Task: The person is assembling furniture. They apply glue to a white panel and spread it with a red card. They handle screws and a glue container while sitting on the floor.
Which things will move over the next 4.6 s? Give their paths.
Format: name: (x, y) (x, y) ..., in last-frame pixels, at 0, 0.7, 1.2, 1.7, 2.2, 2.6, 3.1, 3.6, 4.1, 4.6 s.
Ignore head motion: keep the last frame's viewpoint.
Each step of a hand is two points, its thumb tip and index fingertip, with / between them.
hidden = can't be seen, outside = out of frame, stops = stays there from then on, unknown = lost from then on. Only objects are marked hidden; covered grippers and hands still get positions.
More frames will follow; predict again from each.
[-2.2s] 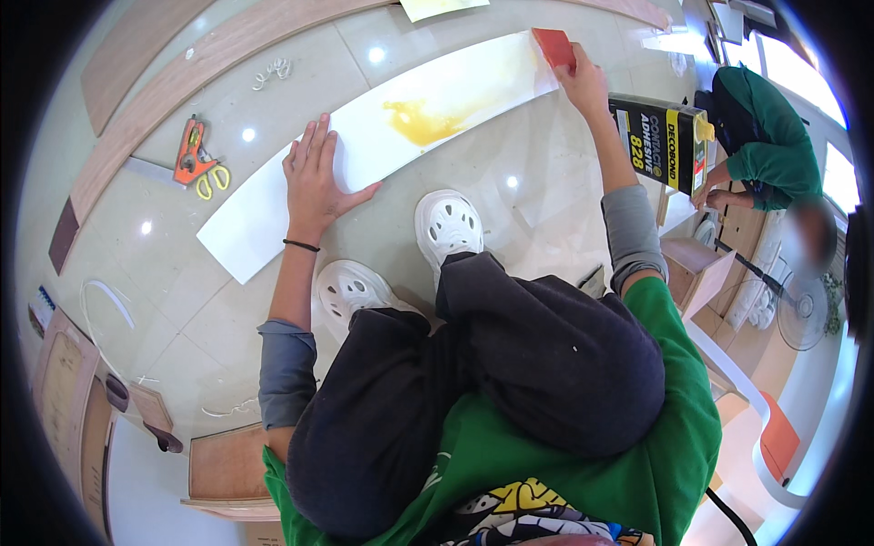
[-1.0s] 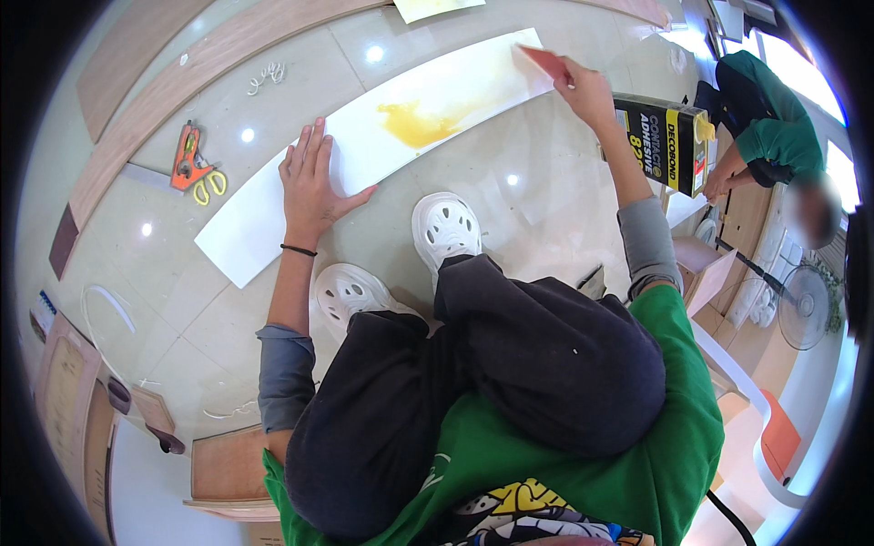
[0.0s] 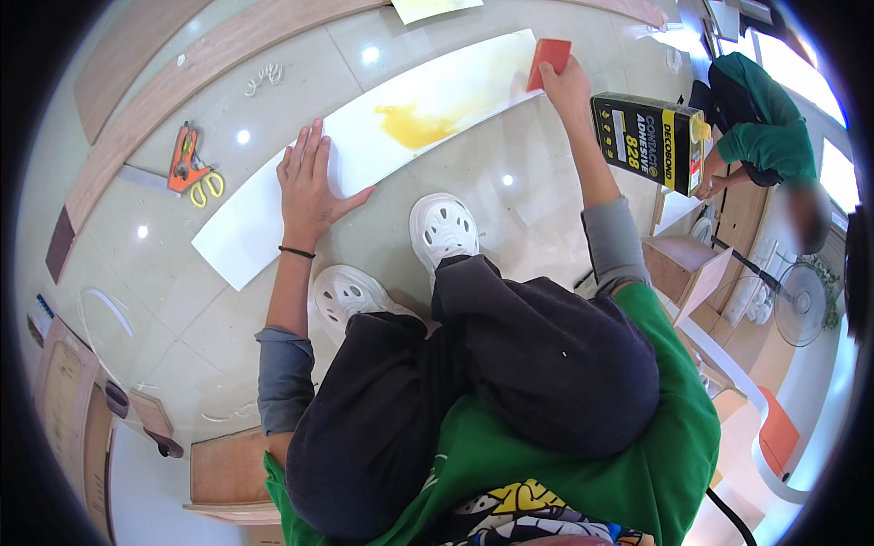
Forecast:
red spreader card: (549, 61) (542, 42) (523, 93) (448, 128) (561, 91) (561, 77) (560, 80) (538, 77) (455, 126) (540, 90)
right hand: (543, 63)/(553, 63) (543, 59)/(551, 50) (543, 112)/(535, 91) (482, 139)/(461, 118) (565, 104)/(566, 84) (569, 94)/(573, 74) (570, 99)/(574, 80) (553, 98)/(548, 79) (490, 138)/(470, 121) (547, 102)/(547, 75)

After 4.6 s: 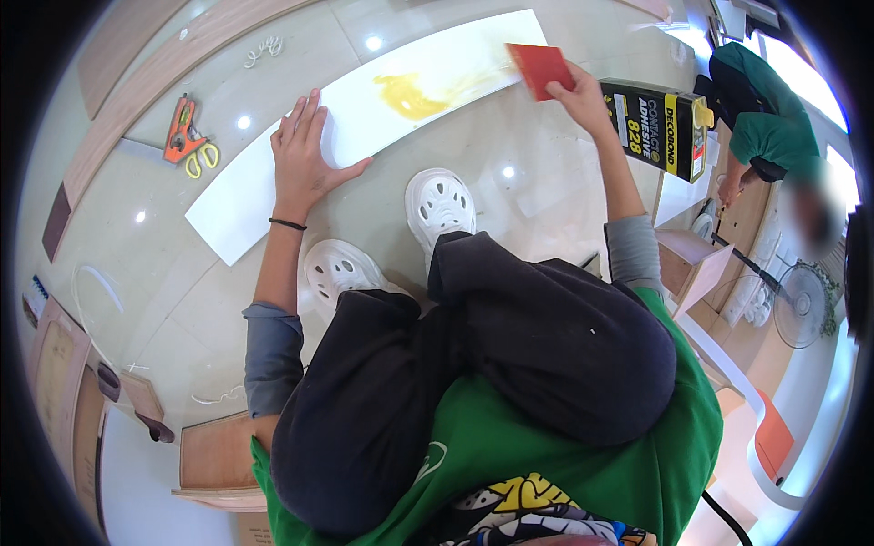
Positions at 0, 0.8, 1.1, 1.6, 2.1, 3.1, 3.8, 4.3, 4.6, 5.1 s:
red spreader card: (541, 70) (562, 72) (562, 56) (563, 56) (558, 69) (450, 114) (526, 80) (503, 94) (486, 86) (456, 83)
right hand: (547, 81)/(548, 56) (571, 86)/(574, 69) (572, 71)/(573, 54) (577, 72)/(576, 55) (564, 86)/(568, 69) (465, 135)/(462, 109) (529, 97)/(533, 81) (503, 108)/(504, 87) (494, 106)/(495, 85) (459, 93)/(457, 74)

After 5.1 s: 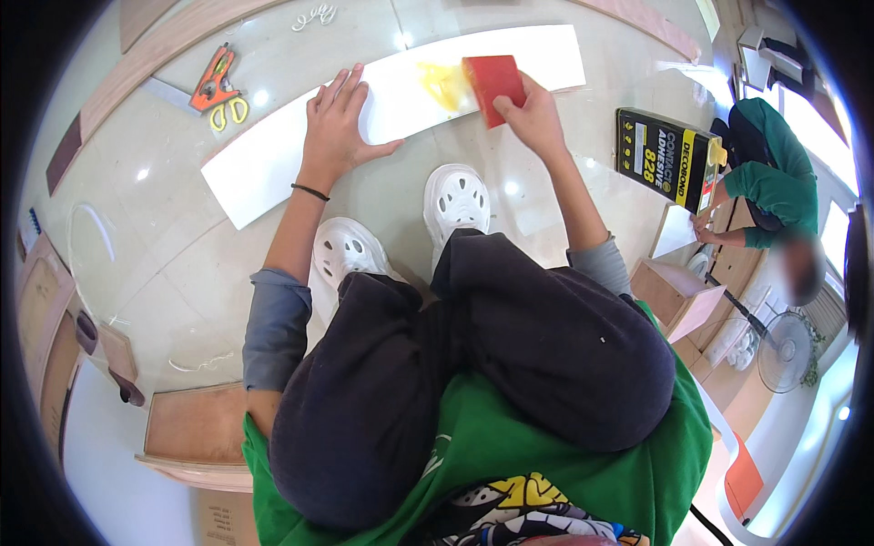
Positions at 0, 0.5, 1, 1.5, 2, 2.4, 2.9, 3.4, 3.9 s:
red spreader card: (494, 86) (545, 49) (550, 44) (507, 49) (479, 51) (505, 49) (478, 57) (474, 52) (477, 41)
long white panel: (403, 96) (403, 96) (403, 96) (403, 96) (403, 96) (394, 94) (385, 100) stops
left hand: (396, 138)/(364, 89) (394, 138)/(362, 88) (393, 139)/(362, 88) (396, 139)/(364, 88) (391, 133)/(360, 86) (242, 176)/(201, 185) (257, 171)/(223, 175) stops
right hand: (496, 95)/(497, 78) (543, 63)/(549, 52) (547, 60)/(554, 47) (510, 66)/(515, 45) (484, 72)/(484, 49) (504, 65)/(508, 43) (471, 78)/(479, 55) (470, 68)/(476, 47) (470, 58)/(477, 41)

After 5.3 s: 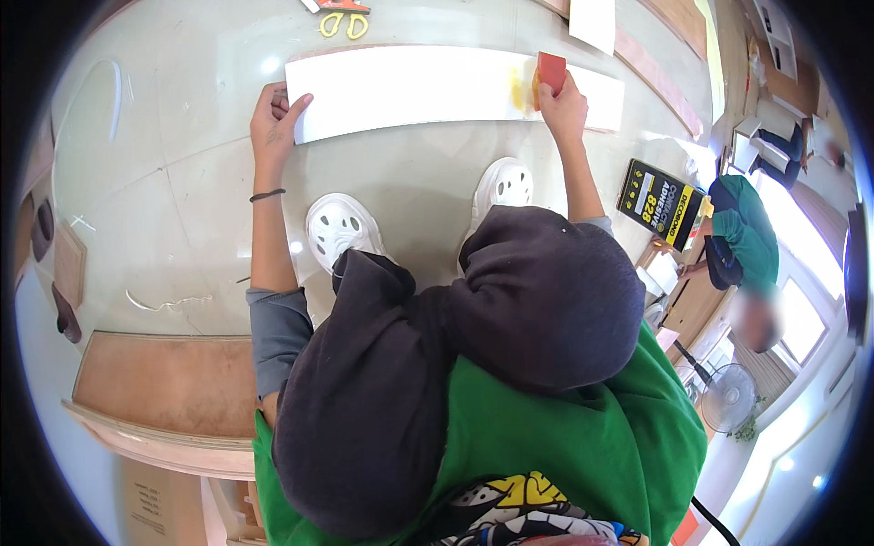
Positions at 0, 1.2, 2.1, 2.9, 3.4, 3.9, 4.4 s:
red spreader card: (550, 76) (560, 82) (495, 81) (470, 36) (518, 58) (539, 73) (527, 66)
long white panel: (464, 85) (464, 81) (454, 80) (446, 78) (458, 78) (460, 85) (462, 85)
left hand: (311, 95)/(294, 87) (310, 97)/(292, 88) (308, 101)/(298, 91) (306, 102)/(297, 91) (303, 105)/(295, 93) (315, 97)/(311, 93) (326, 97)/(318, 88)
right hand: (544, 84)/(552, 74) (554, 87)/(566, 76) (491, 92)/(498, 77) (469, 48)/(476, 36) (520, 73)/(529, 58) (538, 82)/(551, 69) (519, 74)/(533, 62)

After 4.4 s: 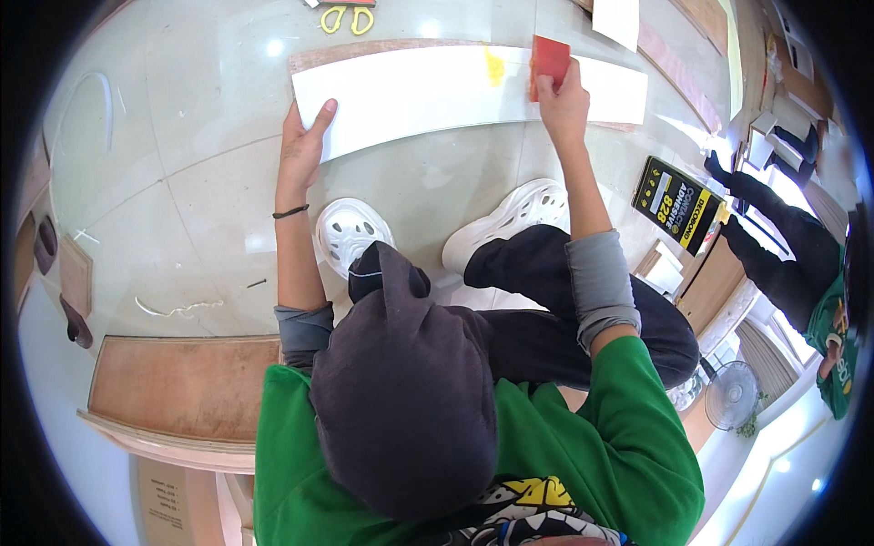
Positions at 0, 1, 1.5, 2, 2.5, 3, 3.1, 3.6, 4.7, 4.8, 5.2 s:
red spreader card: (549, 66) (400, 58) (582, 67) (599, 70) (597, 70) (627, 80) (640, 91) (627, 98) (603, 93) (590, 91) (501, 85)
left hand: (335, 99)/(326, 87) (339, 94)/(331, 81) (333, 94)/(328, 83) (330, 94)/(325, 86) (331, 92)/(326, 85) (332, 91)/(326, 83) (331, 92)/(325, 84) (330, 93)/(325, 85) (329, 93)/(324, 85) (333, 91)/(328, 84) (298, 81)/(334, 69)
right hand: (541, 74)/(556, 62) (408, 79)/(418, 53) (574, 75)/(589, 67) (592, 75)/(605, 70) (591, 76)/(602, 71) (620, 87)/(632, 79) (635, 96)/(646, 91) (624, 103)/(634, 95) (597, 100)/(609, 93) (586, 100)/(598, 92) (498, 96)/(514, 91)

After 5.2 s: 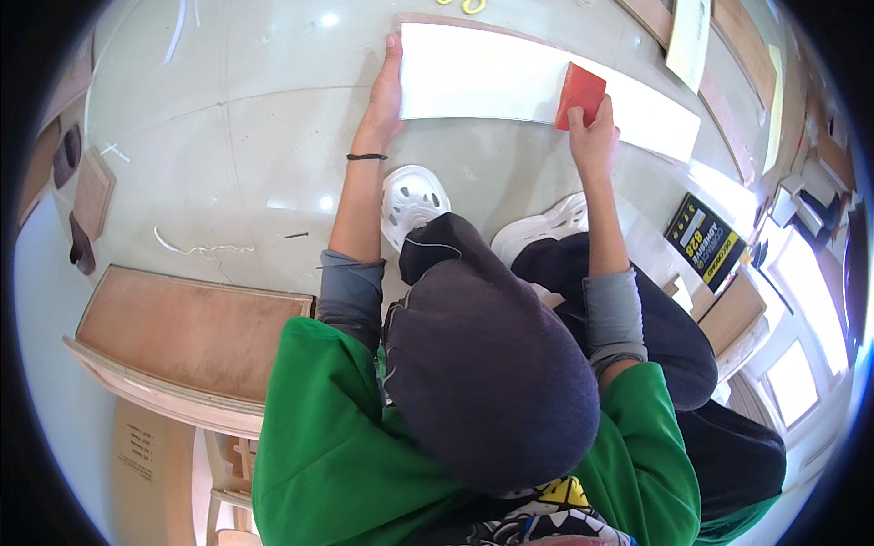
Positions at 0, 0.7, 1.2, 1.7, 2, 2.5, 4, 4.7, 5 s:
red spreader card: (580, 96) (487, 71) (794, 227) (643, 132) (585, 115) (616, 106) (393, 0) (454, 55) (490, 62)
long white panel: (549, 85) (553, 87) (553, 87) (552, 85) (552, 84) (503, 69) stops
black and yellow adhesive can: (706, 242) (706, 242) (706, 242) (706, 242) (706, 242) (706, 242) (729, 198) (651, 133) (648, 140)
left hand: (400, 40)/(430, 40) (386, 36)/(427, 39) (381, 78)/(356, 69) (410, 111)/(377, 68) (409, 110)/(378, 66) (583, 133)/(582, 121) (362, 9)/outside (418, 88)/(424, 64) (449, 85)/(458, 66)
right hand: (577, 105)/(590, 104) (494, 86)/(511, 66) (785, 236)/(800, 223) (637, 145)/(648, 141) (568, 134)/(583, 108) (616, 124)/(615, 104) (707, 223)/(767, 196) (653, 170)/(674, 43) (661, 174)/(677, 41)

